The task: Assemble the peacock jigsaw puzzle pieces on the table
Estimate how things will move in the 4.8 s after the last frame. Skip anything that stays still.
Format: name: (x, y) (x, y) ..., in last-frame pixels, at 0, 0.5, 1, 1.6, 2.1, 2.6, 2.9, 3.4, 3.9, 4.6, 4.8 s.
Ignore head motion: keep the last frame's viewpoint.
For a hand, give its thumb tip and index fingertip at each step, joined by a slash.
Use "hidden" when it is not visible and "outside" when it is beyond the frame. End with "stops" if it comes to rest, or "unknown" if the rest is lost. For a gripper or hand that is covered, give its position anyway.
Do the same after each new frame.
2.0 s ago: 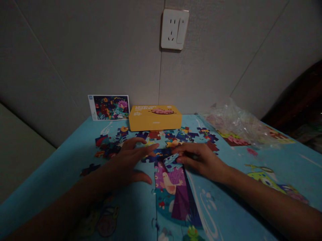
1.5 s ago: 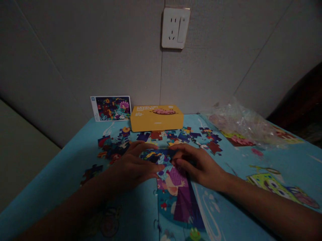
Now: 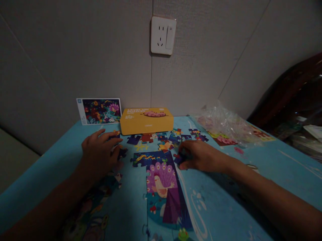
dark blue and red puzzle piece: (179, 159) (170, 153) (155, 169) (158, 165) (163, 162) (162, 164) (163, 165) hidden hidden hidden hidden
blue and white puzzle piece: hidden hidden hidden hidden hidden hidden hidden (158, 147) (147, 156) (147, 159) (142, 160)
left hand: (118, 145)/(121, 141) (131, 154)/(137, 148) (148, 173)/(154, 164) (132, 152)/(138, 148) (111, 139)/(120, 135) (103, 138)/(104, 133) (114, 149)/(112, 141) (126, 147)/(132, 139) (142, 165)/(146, 148) (138, 160)/(144, 154) (133, 156)/(143, 154)
right hand: (180, 167)/(180, 154) (171, 151)/(177, 152) (161, 179)/(167, 180) (166, 169)/(163, 166) (165, 172)/(161, 159) (162, 174)/(158, 168) (162, 172)/(160, 168) (157, 163)/(154, 152) (156, 154)/(154, 162) (152, 160)/(158, 176) (156, 155)/(161, 171)

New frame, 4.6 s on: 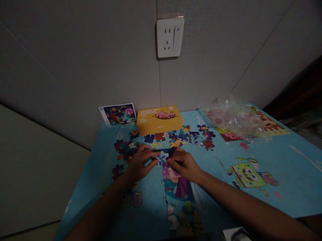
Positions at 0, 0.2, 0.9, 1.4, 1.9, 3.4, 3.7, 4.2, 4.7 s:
blue and white puzzle piece: (163, 158) (159, 159) (159, 157) (166, 150) hidden hidden hidden hidden hidden
purple patterned puzzle piece: hidden hidden hidden hidden (118, 142) (159, 157) (168, 151) (171, 147) (171, 146)
left hand: (156, 159)/(160, 154) (152, 156)/(159, 153) (156, 170)/(160, 162) (148, 151)/(149, 146) (123, 141)/(122, 139) (151, 155)/(153, 152) (134, 143)/(135, 139) (137, 149)/(139, 141) (136, 154)/(140, 144)
right hand: (167, 160)/(172, 169) (169, 156)/(174, 166) (168, 162)/(167, 160) (171, 153)/(168, 150) (172, 155)/(169, 151) (169, 161)/(163, 159) (174, 154)/(171, 155) (177, 149)/(176, 150) (177, 150)/(175, 151)

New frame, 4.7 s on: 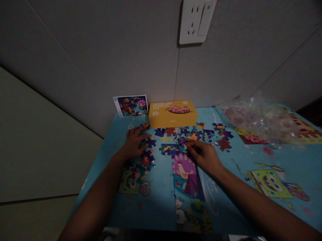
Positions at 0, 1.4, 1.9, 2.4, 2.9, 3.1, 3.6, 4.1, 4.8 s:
navy puzzle piece with yellow marks: (150, 142) (166, 163) (166, 157) (161, 146) stops
left hand: (145, 146)/(150, 137) (168, 174)/(166, 161) (167, 165)/(164, 155) (161, 149)/(161, 143) (123, 134)/(122, 136) (127, 138)/(122, 142) (131, 148)/(124, 150) (135, 159)/(126, 158) (145, 157)/(143, 152)

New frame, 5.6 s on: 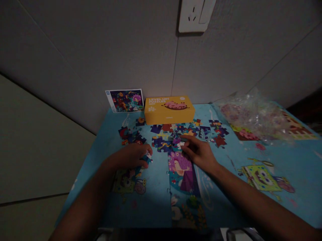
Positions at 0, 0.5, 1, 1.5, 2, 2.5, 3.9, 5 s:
white rabbit puzzle piece: (147, 159) (167, 166) (162, 181) (167, 197) (165, 190) (166, 191) (172, 206) (171, 201)
left hand: (145, 165)/(149, 156) (164, 164)/(161, 163) (158, 178)/(147, 178) (161, 193)/(153, 192) (162, 184)/(153, 185) (162, 184)/(152, 185) (168, 216)/(167, 193) (159, 216)/(168, 205)
right hand: (182, 147)/(179, 138) (172, 165)/(170, 162) (174, 173)/(169, 167) (170, 174)/(167, 164) (170, 163)/(166, 155) (171, 163)/(166, 151) (202, 219)/(192, 197) (214, 216)/(195, 201)

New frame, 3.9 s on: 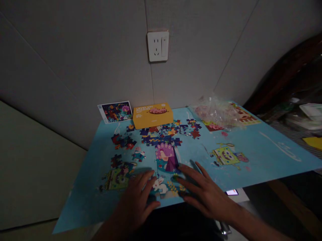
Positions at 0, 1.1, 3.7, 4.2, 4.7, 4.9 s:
white rabbit puzzle piece: (159, 186) (159, 178) (155, 178) stops
left hand: (158, 198)/(157, 180) (152, 201)/(159, 192) unknown
right hand: (186, 194)/(176, 178) (197, 194)/(180, 183) unknown

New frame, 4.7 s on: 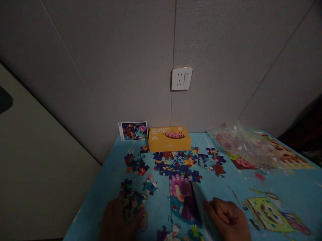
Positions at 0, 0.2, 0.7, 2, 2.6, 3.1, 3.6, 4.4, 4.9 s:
teal puzzle piece with pink and white tip: (150, 185) (150, 185) (153, 184) (167, 182) (167, 185) (151, 168) hidden hidden hidden
left hand: (137, 208)/(125, 196) (137, 201)/(131, 195) (158, 187)/(152, 179) (165, 178)/(162, 174) (163, 183)/(165, 175) (149, 165)/(148, 157) (158, 181)/(163, 169) (157, 178)/(160, 167) (157, 178)/(159, 166)
right hand: (203, 203)/(227, 224) (186, 198)/(204, 211) (175, 195)/(181, 196) (171, 184)/(175, 189) (171, 190)/(176, 198) (190, 161)/(192, 159) (189, 170)/(185, 165) (179, 182)/(174, 171) (185, 166)/(184, 160)

